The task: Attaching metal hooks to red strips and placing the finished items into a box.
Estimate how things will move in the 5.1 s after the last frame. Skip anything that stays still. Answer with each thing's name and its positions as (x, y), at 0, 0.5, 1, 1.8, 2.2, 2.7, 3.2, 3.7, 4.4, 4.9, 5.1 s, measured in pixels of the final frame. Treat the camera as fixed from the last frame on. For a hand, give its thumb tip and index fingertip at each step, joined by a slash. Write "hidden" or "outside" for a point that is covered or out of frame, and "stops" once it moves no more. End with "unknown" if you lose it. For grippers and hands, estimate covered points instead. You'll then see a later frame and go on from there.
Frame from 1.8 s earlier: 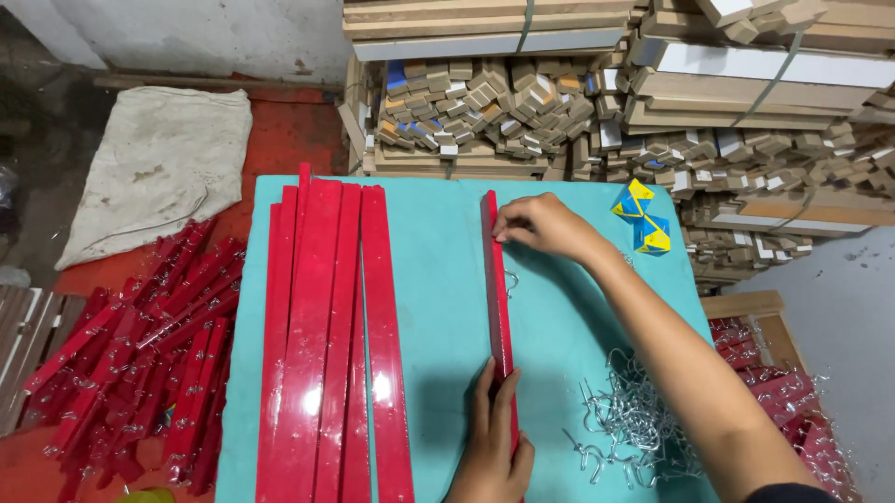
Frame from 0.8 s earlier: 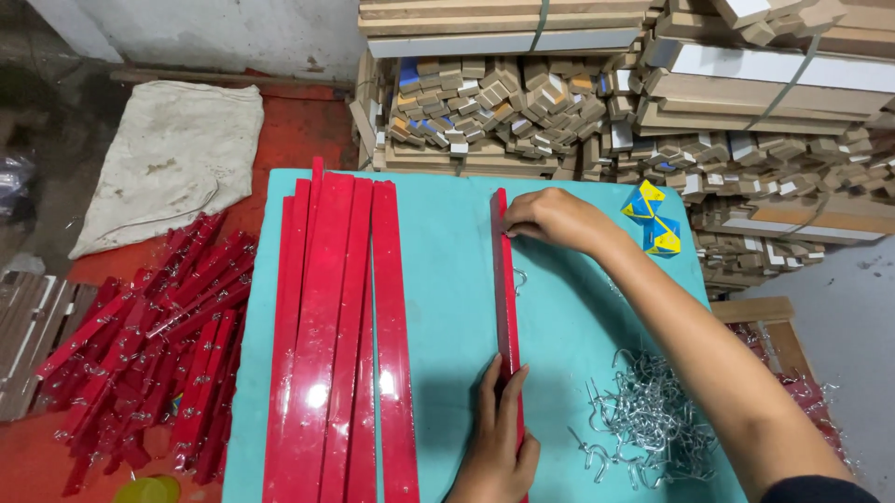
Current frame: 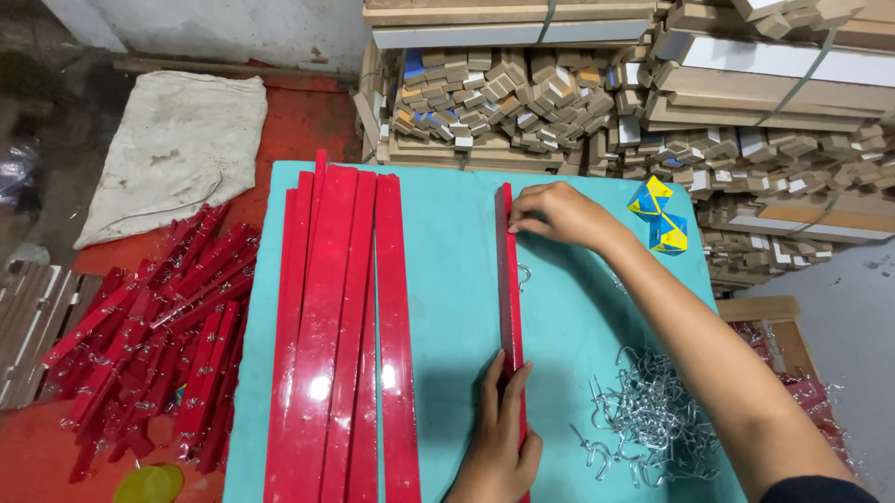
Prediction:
red wooden strip: (512, 333) (512, 332) (513, 334) (512, 333) (512, 334) (514, 334) (514, 333) (506, 323) (508, 301) (506, 308) (505, 308)
small metal screw eye: hidden hidden hidden hidden hidden hidden hidden hidden (575, 346) (516, 390) (515, 393)
left hand: (526, 431)/(528, 367) (527, 431)/(528, 365) (526, 431)/(529, 366) (526, 432)/(528, 367) (524, 433)/(527, 368) (524, 434)/(529, 369) (525, 433)/(530, 369) (517, 402)/(514, 347) (542, 441)/(504, 364) (536, 449)/(505, 377) (531, 449)/(504, 377)
right hand: (510, 233)/(514, 227) (520, 226)/(509, 224) (503, 234)/(514, 229) (514, 227)/(508, 225) (508, 227)/(521, 232) (521, 230)/(509, 228) (507, 221)/(519, 229) (619, 273)/(630, 262) (581, 345)/(578, 336) (520, 394)/(520, 390) (522, 396)/(520, 392)

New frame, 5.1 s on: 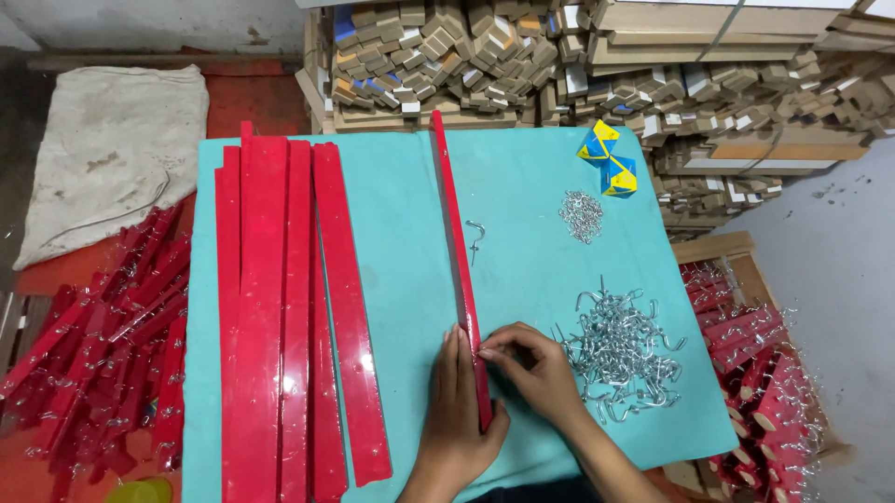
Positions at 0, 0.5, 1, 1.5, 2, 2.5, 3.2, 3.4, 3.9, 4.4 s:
left hand: (499, 403)/(465, 336) (494, 412)/(468, 340) (497, 407)/(464, 341) (498, 406)/(463, 341) (493, 410)/(451, 337) (495, 407)/(450, 338) (499, 404)/(444, 335) (490, 413)/(441, 336) (494, 394)/(435, 336) (499, 402)/(443, 334)
right hand: (485, 353)/(483, 350) (483, 360)/(494, 370) (478, 368)/(479, 363) (474, 360)/(489, 364) (481, 359)/(472, 360) (471, 367)/(478, 366) (471, 358)/(485, 373) (480, 362)/(465, 357) (465, 359)/(483, 363) (479, 362)/(479, 357)

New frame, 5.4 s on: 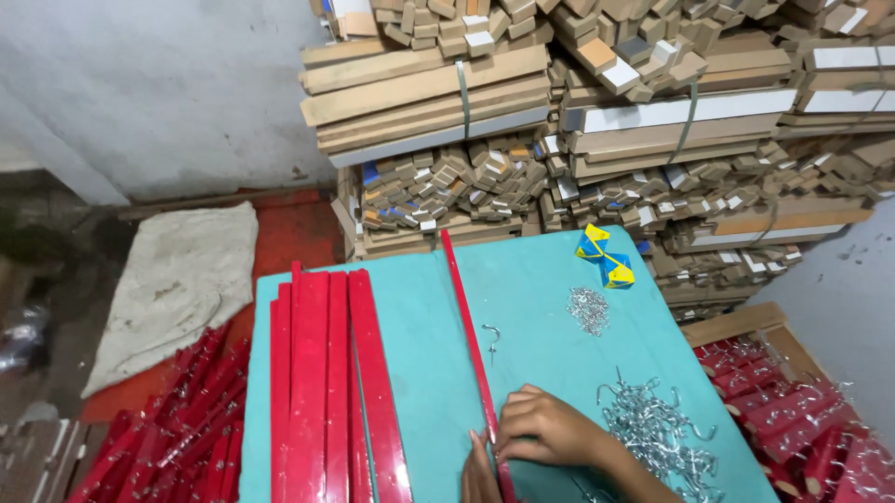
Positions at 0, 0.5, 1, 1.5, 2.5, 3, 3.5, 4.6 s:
red wooden strip: (478, 370) (478, 365) (478, 357) (473, 358) (472, 358) (461, 363) stops
metal screw hook: (492, 341) (492, 341) (492, 341) (492, 341) (492, 341) (492, 341) (501, 373) (505, 490)
left hand: (522, 488)/(470, 434) (493, 448)/(470, 432) (521, 484)/(474, 428) (491, 446)/(470, 428) (511, 489)/(467, 431) (487, 481)/(463, 428) (516, 502)/(458, 432) (516, 502)/(459, 432)
right hand: (494, 457)/(498, 455) (494, 453)/(516, 458) (506, 453)/(498, 450) (486, 454)/(504, 456) (490, 449)/(490, 450) (492, 357)/(502, 308) (496, 387)/(513, 364) (513, 493)/(538, 494)

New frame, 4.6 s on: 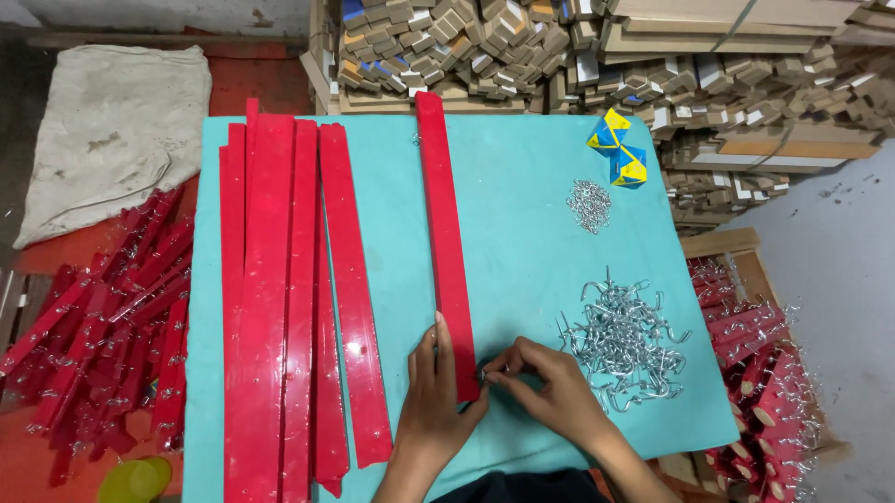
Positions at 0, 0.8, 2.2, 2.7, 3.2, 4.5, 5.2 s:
red wooden strip: (446, 243) (445, 242) (454, 234) (455, 254) (455, 249) (460, 258) (460, 258)
metal screw hook: (485, 374) (484, 375) hidden hidden hidden (479, 399) (479, 399)
left hand: (488, 386)/(438, 317) (486, 386)/(439, 319) (471, 382)/(440, 320) (466, 404)/(441, 322) (455, 398)/(437, 320) (495, 408)/(455, 339) (513, 374)/(524, 328)
right hand: (491, 378)/(516, 380) (491, 378)/(514, 381) (462, 407)/(448, 392) (470, 383)/(478, 389) (464, 386)/(462, 383) (585, 367)/(586, 367) (544, 382)/(540, 352)

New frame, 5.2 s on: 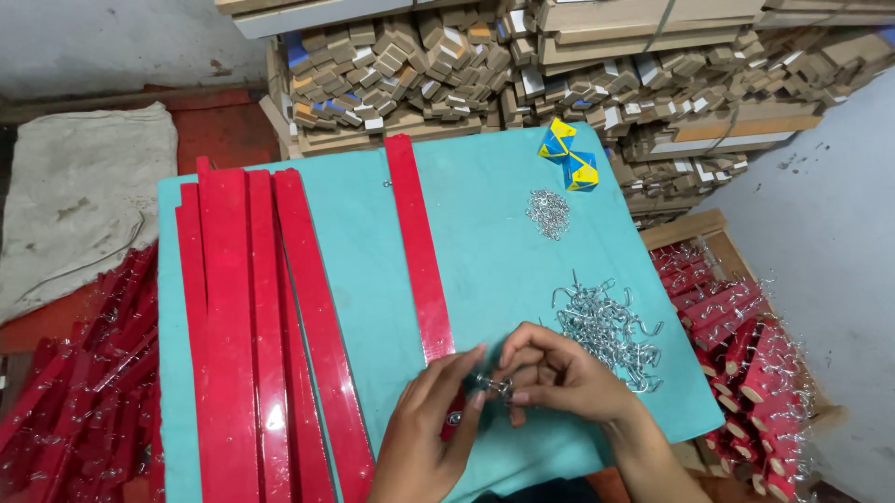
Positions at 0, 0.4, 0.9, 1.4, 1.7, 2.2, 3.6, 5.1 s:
red wooden strip: (422, 277) (422, 277) (422, 277) (422, 277) (422, 277) (422, 277) (422, 277) (448, 324)
metal screw hook: (501, 387) (495, 374) (472, 354) (463, 339) (458, 341) (455, 342) (445, 344) (466, 386)
metal screw hook: (485, 383) (477, 373) (445, 355) (417, 355) (405, 361) (404, 359) (400, 355) (459, 299)
left hand: (480, 395)/(485, 347) (474, 386)/(473, 365) (435, 368)/(436, 351) (404, 372)/(403, 355) (395, 379)/(392, 361) (389, 379)/(389, 361) (387, 373)/(387, 357) (451, 358)/(433, 313)
right hand: (514, 398)/(507, 368) (495, 390)/(489, 368) (487, 374)/(477, 368) (461, 333)/(461, 337) (453, 338)/(457, 343) (456, 335)/(460, 342) (443, 341)/(457, 348) (456, 303)/(457, 305)

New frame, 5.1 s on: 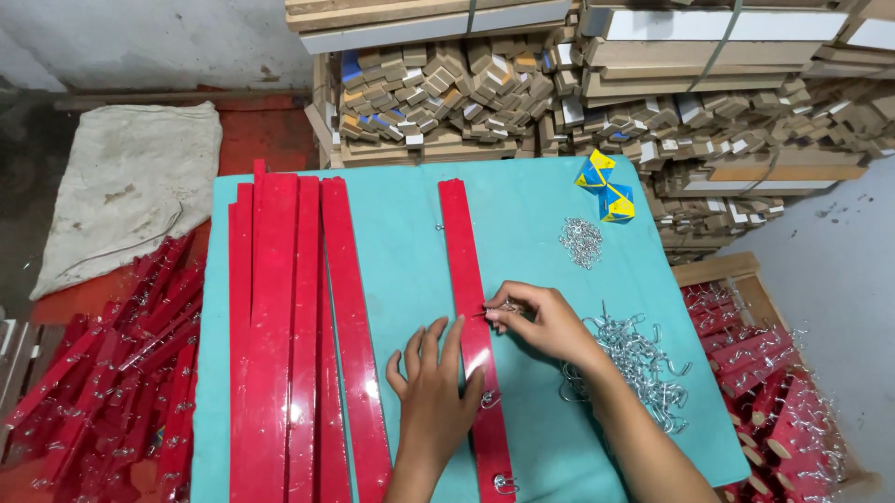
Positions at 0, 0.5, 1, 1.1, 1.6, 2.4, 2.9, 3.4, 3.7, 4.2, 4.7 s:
metal screw hook: hidden hidden hidden hidden hidden hidden (526, 276) (482, 236) (474, 243) (466, 243) (466, 240)
right hand: (488, 314)/(488, 317) (487, 314)/(488, 318) (483, 313)/(483, 317) (484, 311)/(481, 319) (478, 317)/(480, 314) (576, 378)/(554, 373) (528, 280)/(534, 276) (480, 238)/(473, 237) (486, 242)/(473, 244) (471, 246)/(466, 247) (596, 338)/(599, 319)

